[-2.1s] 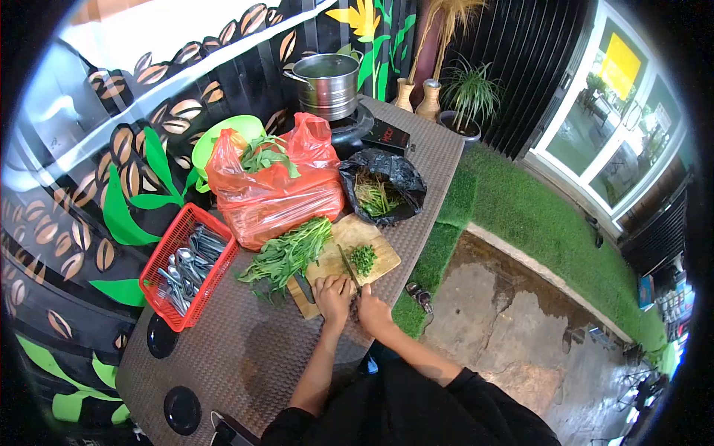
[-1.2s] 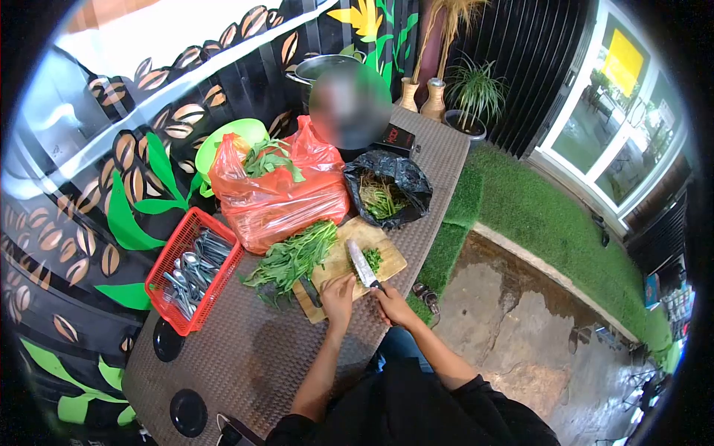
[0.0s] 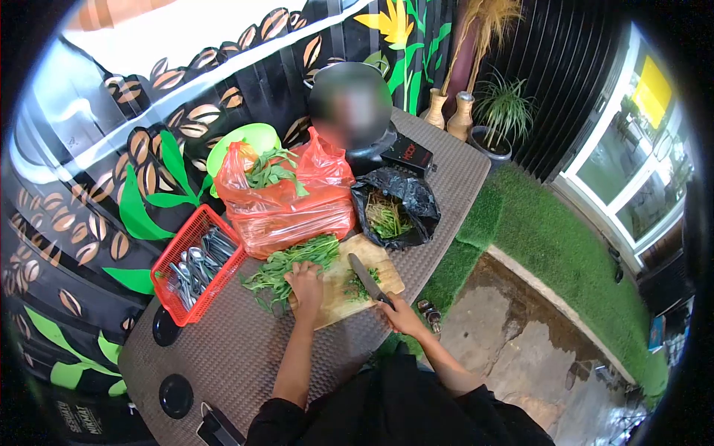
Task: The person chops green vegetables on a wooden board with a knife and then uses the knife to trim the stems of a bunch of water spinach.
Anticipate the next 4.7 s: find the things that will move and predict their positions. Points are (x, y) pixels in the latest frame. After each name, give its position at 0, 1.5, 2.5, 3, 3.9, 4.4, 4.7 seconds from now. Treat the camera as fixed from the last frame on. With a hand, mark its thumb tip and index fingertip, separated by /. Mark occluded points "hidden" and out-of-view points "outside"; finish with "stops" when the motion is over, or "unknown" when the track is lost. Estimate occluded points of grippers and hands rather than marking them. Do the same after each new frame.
black-handled kitchen knife: (368, 281) (366, 286) (362, 288) (363, 287) (361, 291) (354, 292) (361, 286)
single water spinach stalk: hidden (311, 312) (317, 317) (329, 322) (329, 320) (310, 307) (317, 306)
left hand: (321, 272)/(320, 265) (341, 298)/(337, 287) (350, 287)/(349, 285) (344, 287)/(342, 285) (349, 295)/(346, 289) (331, 296)/(330, 293) (340, 292)/(339, 289)
right hand: (380, 300)/(382, 301) (376, 306)/(386, 303) (370, 310)/(379, 303) (371, 310)/(380, 303) (366, 312)/(376, 309) (362, 313)/(373, 309) (367, 308)/(377, 304)

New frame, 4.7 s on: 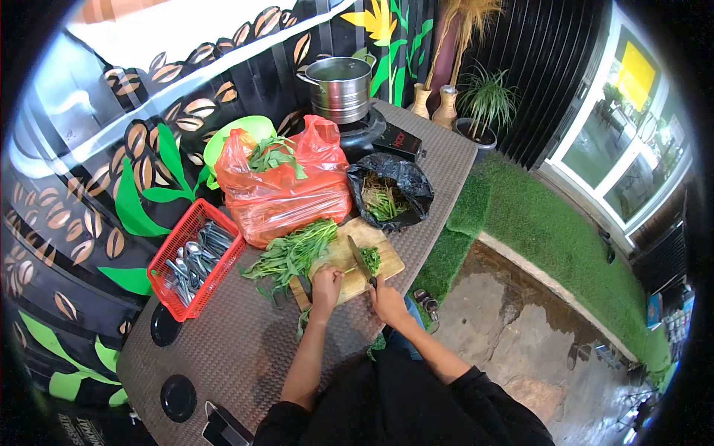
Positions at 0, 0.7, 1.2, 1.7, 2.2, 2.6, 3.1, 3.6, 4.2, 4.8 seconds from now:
black-handled kitchen knife: (363, 264) (364, 259) (354, 243) (350, 237) (344, 229) (351, 231) (335, 238) (348, 236) (350, 248) (341, 253)
single water spinach stalk: (320, 288) (330, 285) (348, 287) (346, 280) (340, 270) (336, 284) (348, 280) (349, 272) stops
left hand: (343, 273)/(341, 270) (350, 263)/(350, 260) (339, 249)/(341, 242) (337, 252)/(335, 247) (345, 261)/(345, 256) (333, 259)/(336, 254) (328, 257)/(330, 251) (336, 256)/(336, 251) (336, 251)/(334, 248) (339, 255)/(340, 252)
right hand: (370, 286)/(379, 281) (375, 281)/(382, 278) (350, 275)/(358, 268) (346, 271)/(352, 268) (356, 250)/(359, 247) (354, 241)/(357, 237) (352, 258)/(352, 253) (345, 269)/(348, 270) (364, 263)/(359, 275) (360, 270)/(352, 260)

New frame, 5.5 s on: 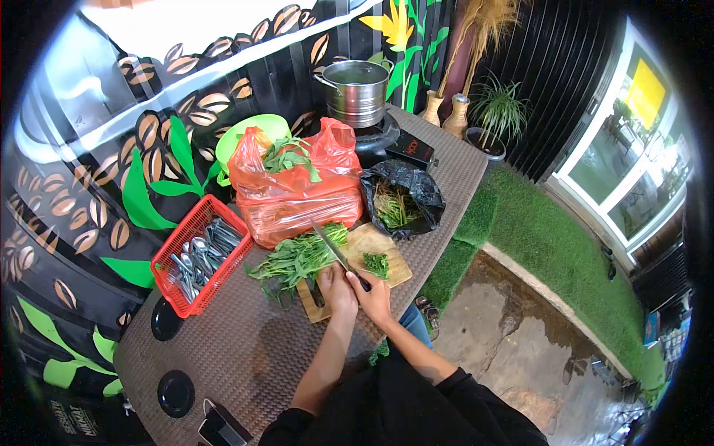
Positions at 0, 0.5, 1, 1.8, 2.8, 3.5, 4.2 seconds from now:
black-handled kitchen knife: (338, 254) (349, 250) (355, 248) (372, 247) (377, 239) (403, 235) (366, 244)
single water spinach stalk: (346, 275) (340, 275) (350, 259) (359, 257) (377, 250) (385, 250) (374, 257)
left hand: (336, 261)/(337, 259) (321, 257)/(316, 257) (342, 254)/(331, 244) (343, 249)/(340, 238) (366, 247)/(366, 233) (373, 251)/(379, 240) (363, 251)/(364, 249)
right hand: (353, 270)/(357, 259) (364, 255)/(359, 272) (368, 263)/(358, 265) (383, 265)/(372, 276) (394, 261)/(386, 255) (416, 251)/(401, 245) (382, 266)/(375, 254)

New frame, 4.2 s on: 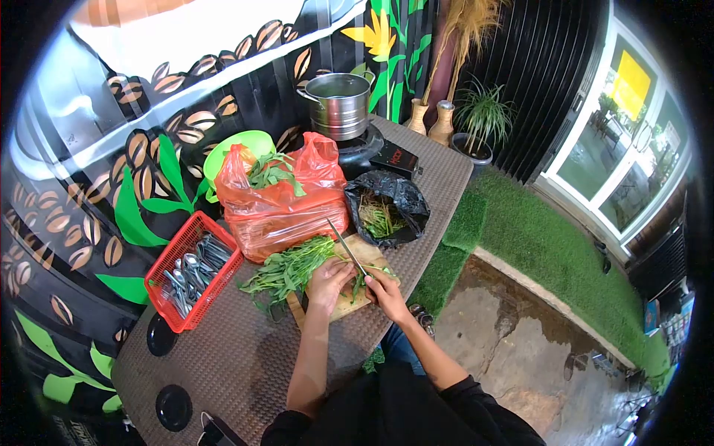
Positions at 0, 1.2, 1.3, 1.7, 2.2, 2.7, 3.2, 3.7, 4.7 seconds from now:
black-handled kitchen knife: (350, 254) (342, 255) (333, 257) (359, 254) (340, 247) (349, 264) (376, 236) (389, 226) (384, 231)
single water spinach stalk: (359, 266) (334, 265) (332, 266) (338, 274) (342, 269) (332, 265) (365, 264) (380, 253) (369, 245)
left hand: (348, 261)/(349, 260) (312, 259)/(309, 261) (314, 259)/(311, 260) (321, 265)/(315, 261) (334, 259)/(330, 256) (332, 262)/(326, 257) (366, 268)/(369, 265) (379, 264)/(379, 249) (372, 244)/(371, 239)
right hand: (367, 275)/(359, 264) (353, 263)/(344, 276) (349, 263)/(342, 280) (368, 276)/(354, 276) (354, 271)/(349, 257) (361, 267)/(348, 281) (365, 262)/(366, 259) (380, 258)/(383, 263) (401, 246)/(385, 251)

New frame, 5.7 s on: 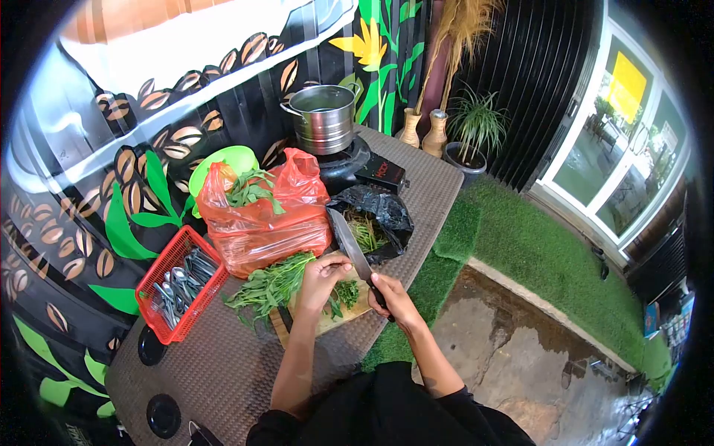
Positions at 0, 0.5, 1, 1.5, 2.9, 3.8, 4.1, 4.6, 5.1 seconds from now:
single water spinach stalk: (343, 264) (342, 262) (338, 267) (353, 263) (359, 269) (359, 269) stops
left hand: (350, 265)/(350, 258) (354, 269)/(343, 253) (353, 276)/(332, 234) (349, 265)/(350, 263) stops
right hand: (377, 271)/(367, 286) (375, 275)/(367, 289) (370, 278)/(361, 292) (385, 269)/(381, 287) (382, 275)/(365, 274) (386, 277)/(369, 280) (385, 277)/(367, 270) (384, 278)/(372, 284) (383, 276)/(375, 285)

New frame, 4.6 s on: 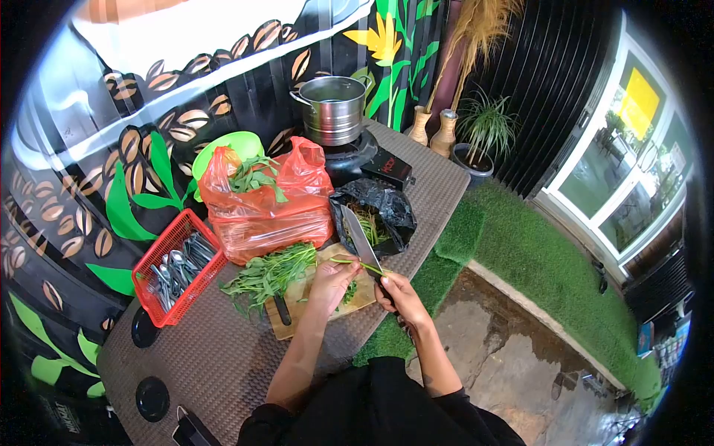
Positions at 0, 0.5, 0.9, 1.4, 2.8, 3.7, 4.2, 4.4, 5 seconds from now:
black-handled kitchen knife: (365, 249) (367, 248) (363, 252) (363, 251) (365, 250) (361, 253) (368, 248) (362, 250) (345, 250)
single water spinach stalk: (359, 264) (364, 264) (362, 266) (364, 268) (369, 275) (369, 276) (372, 273) (370, 273) (356, 273)
right hand: (384, 274)/(371, 279) (383, 272)/(374, 281) (380, 276)/(366, 268) (379, 276)/(367, 277) (381, 274)/(370, 276) (376, 277)/(366, 265) (383, 271)/(370, 270) (377, 274)/(367, 260) (360, 271)/(359, 259)

